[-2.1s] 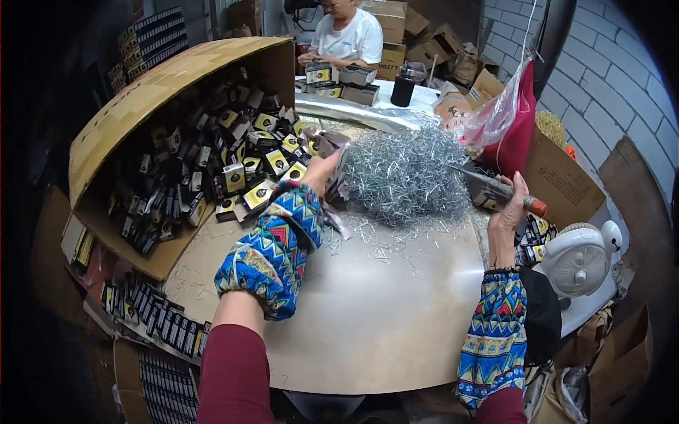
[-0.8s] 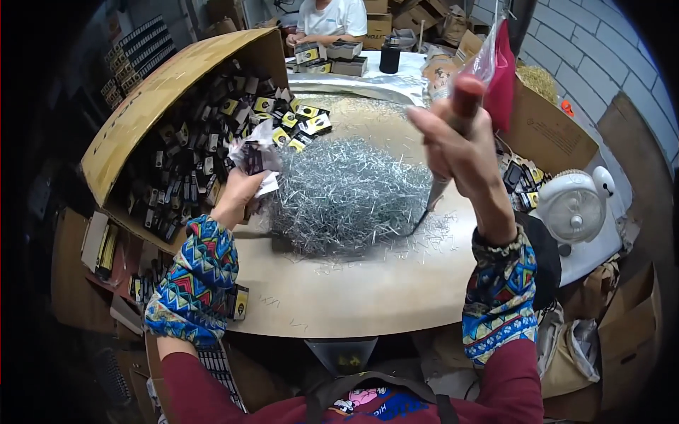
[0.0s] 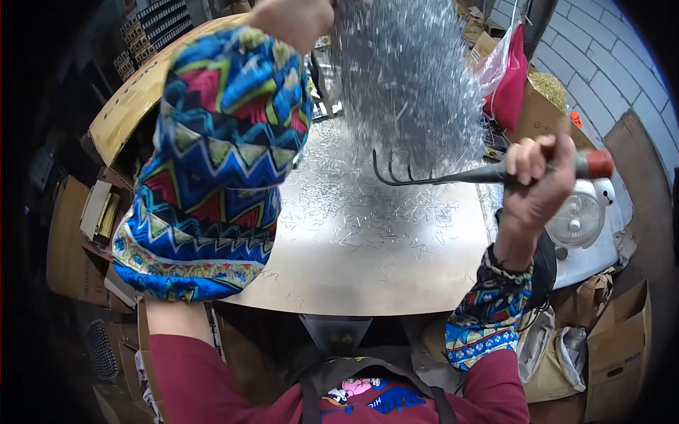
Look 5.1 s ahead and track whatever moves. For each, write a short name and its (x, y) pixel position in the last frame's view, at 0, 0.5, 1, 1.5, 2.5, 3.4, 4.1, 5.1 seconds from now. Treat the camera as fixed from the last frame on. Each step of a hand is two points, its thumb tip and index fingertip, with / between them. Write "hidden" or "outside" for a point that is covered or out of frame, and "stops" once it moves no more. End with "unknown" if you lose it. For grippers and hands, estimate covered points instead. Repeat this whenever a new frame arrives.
tangled clump of metal pins: (405, 74) (378, 47) (341, 59) (373, 60) (399, 65) (407, 103) stops
hand rake with red-tipped handle: (504, 172) (503, 141) (492, 99) (496, 83) (511, 82) (460, 134) stops
crumpled whitish cloth: (252, 43) outside (207, 1) hidden hidden (329, 87) stops
left hand: (331, 28)/(328, 22) outside (225, 10)/(219, 8) outside (352, 35)/(355, 41) (340, 227)/(336, 194) (383, 234)/(389, 206) (377, 264)/(389, 237)
right hand: (556, 125)/(535, 142) (546, 113)/(523, 133) (524, 55)/(507, 79) (557, 44)/(539, 62) (559, 53)/(548, 67) (383, 190)/(388, 173) (403, 186)/(411, 169) (407, 141)/(409, 137)

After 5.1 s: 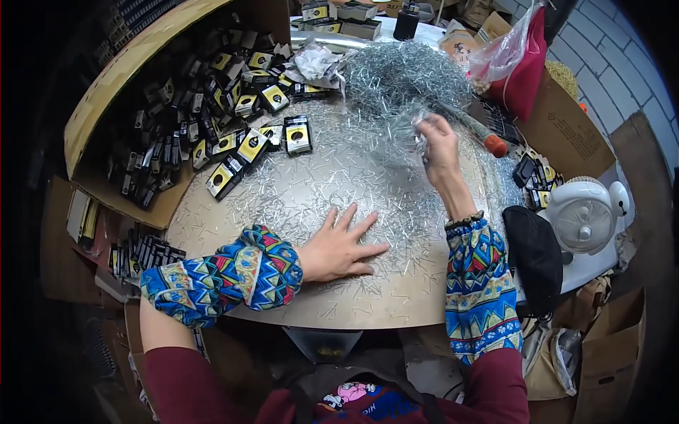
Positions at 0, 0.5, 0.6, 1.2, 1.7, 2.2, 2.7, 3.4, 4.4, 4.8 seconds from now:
small black and yellow box: (297, 135) (305, 122) (301, 125) (282, 149) (262, 306) (313, 385) (328, 370) (328, 371) (329, 374) (323, 370)
left hand: (368, 267)/(381, 237) (318, 132)/(294, 124) (317, 139)/(294, 125) (282, 161)/(269, 150) (269, 286)/(281, 276) (313, 367)/(315, 361) (324, 355)/(328, 347) (325, 355)/(330, 349) (329, 363)/(329, 348) (342, 372)/(320, 347)
right hand: (406, 127)/(409, 121) (380, 141)/(387, 116) (349, 188)/(342, 165) (341, 244)/(339, 219) (359, 258)/(361, 232) (327, 364)/(326, 367) (355, 321)/(344, 309) (340, 267)/(336, 239) (325, 298)/(318, 271) (338, 368)/(324, 362)

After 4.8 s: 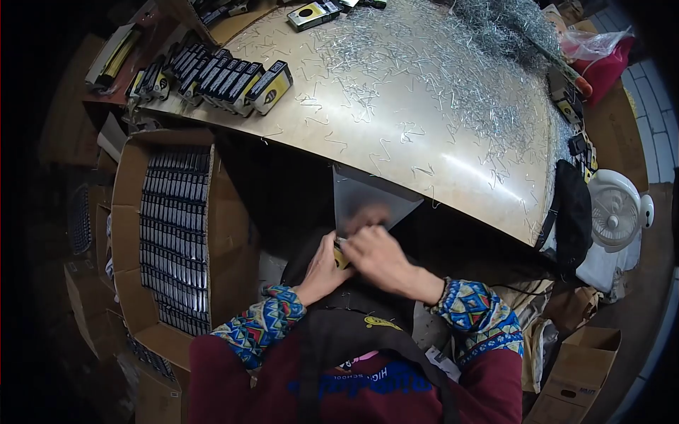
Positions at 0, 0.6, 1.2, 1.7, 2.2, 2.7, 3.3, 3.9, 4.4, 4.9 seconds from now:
small black and yellow box: (342, 254) (339, 233) (343, 223) (320, 214) (280, 91) stops
small black and yellow box: (313, 15) (313, 15) (313, 15) (313, 15) (313, 15) outside (287, 205) (343, 261) (343, 259) (325, 252)
left hand: (354, 269)/(338, 232) (357, 244)/(333, 210) (358, 233)/(336, 204) (334, 215)/(309, 188) (315, 46)/(304, 28) (306, 2)/(295, 1) (280, 179)/(290, 174) (345, 246)/(346, 240) (356, 265)/(344, 237) (335, 263)/(317, 233)
right hand: (359, 257)/(346, 243) (354, 243)/(350, 227) (356, 223)/(355, 211) (351, 216)/(345, 202) (333, 130)/(339, 98) (420, 137)/(427, 111) (416, 113)/(424, 86) (359, 157)/(365, 128) (382, 229)/(368, 217) (357, 267)/(348, 246)

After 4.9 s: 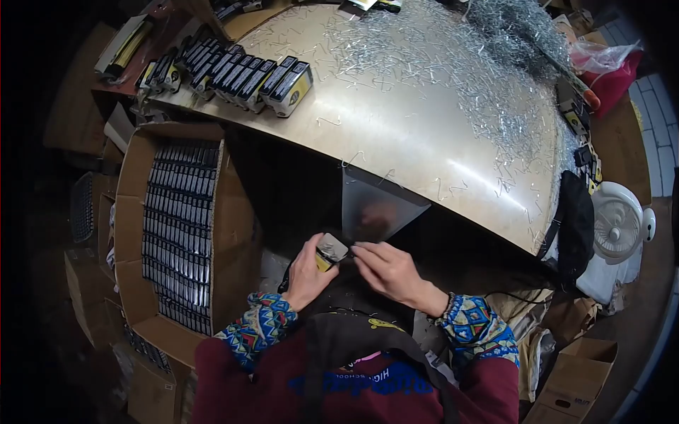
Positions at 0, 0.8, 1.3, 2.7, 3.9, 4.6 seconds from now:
small black and yellow box: (329, 253) (350, 228) (351, 223) (372, 195) (311, 87) (311, 87)
small black and yellow box: outside outside outside outside outside (317, 128)
left hand: (337, 265)/(321, 234) (363, 235)/(343, 209) (363, 227)/(344, 205) (383, 215)/(352, 168) (374, 4)/outside (310, 94)/(324, 104)
right hand: (360, 270)/(353, 248) (358, 227)/(357, 212) (361, 228)/(360, 214) (406, 191)/(402, 173) (451, 134)/(458, 109) (444, 126)/(447, 103)

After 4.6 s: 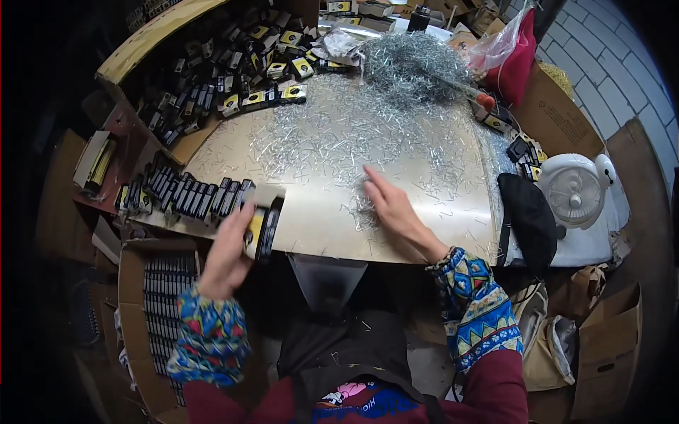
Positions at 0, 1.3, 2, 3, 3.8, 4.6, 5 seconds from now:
small black and yellow box: (260, 230) (316, 317) (311, 307) (275, 209) (259, 217) stops
small black and yellow box: (229, 105) (229, 105) (229, 105) (229, 105) hidden (249, 138) (262, 214)
small black and yellow box: (255, 101) (255, 101) (255, 101) (255, 101) (267, 112) (312, 136) (312, 136)
left hand: (246, 205)/(260, 209) (334, 332)/(314, 309) (330, 313)/(304, 291) (282, 210)/(272, 178) (261, 127)/(255, 110) (248, 129)/(234, 126) (248, 187)/(264, 182)
right hand: (365, 191)/(365, 168) (337, 330)/(320, 315) (324, 311)/(318, 299) (343, 238)/(336, 224) (367, 191)/(365, 174) (340, 194)/(340, 176) (353, 207)/(353, 184)

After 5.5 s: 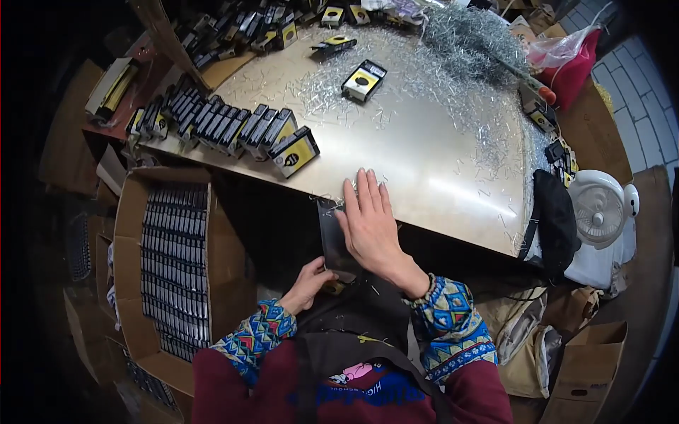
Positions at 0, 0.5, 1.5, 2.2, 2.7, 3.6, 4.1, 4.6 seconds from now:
small black and yellow box: (336, 282) (341, 278) (325, 256) (334, 248) (331, 241) (335, 238) (316, 130) (320, 135)
small black and yellow box: (364, 82) (364, 82) (364, 82) (364, 82) (364, 82) (364, 82) (364, 82) (369, 56)
left hand: (335, 274)/(338, 264) (353, 288)/(338, 263) (347, 276)/(316, 231) (356, 261)/(324, 219) (352, 255)/(320, 221) (349, 250)/(333, 223) (327, 138)/(320, 98) (368, 70)/(353, 59)
right hand: (342, 210)/(349, 180) (362, 263)/(349, 252) (353, 256)/(354, 247) (350, 247)/(354, 231) (352, 249)/(352, 233) (350, 245)/(349, 233) (368, 181)/(365, 162) (406, 106)/(411, 96)

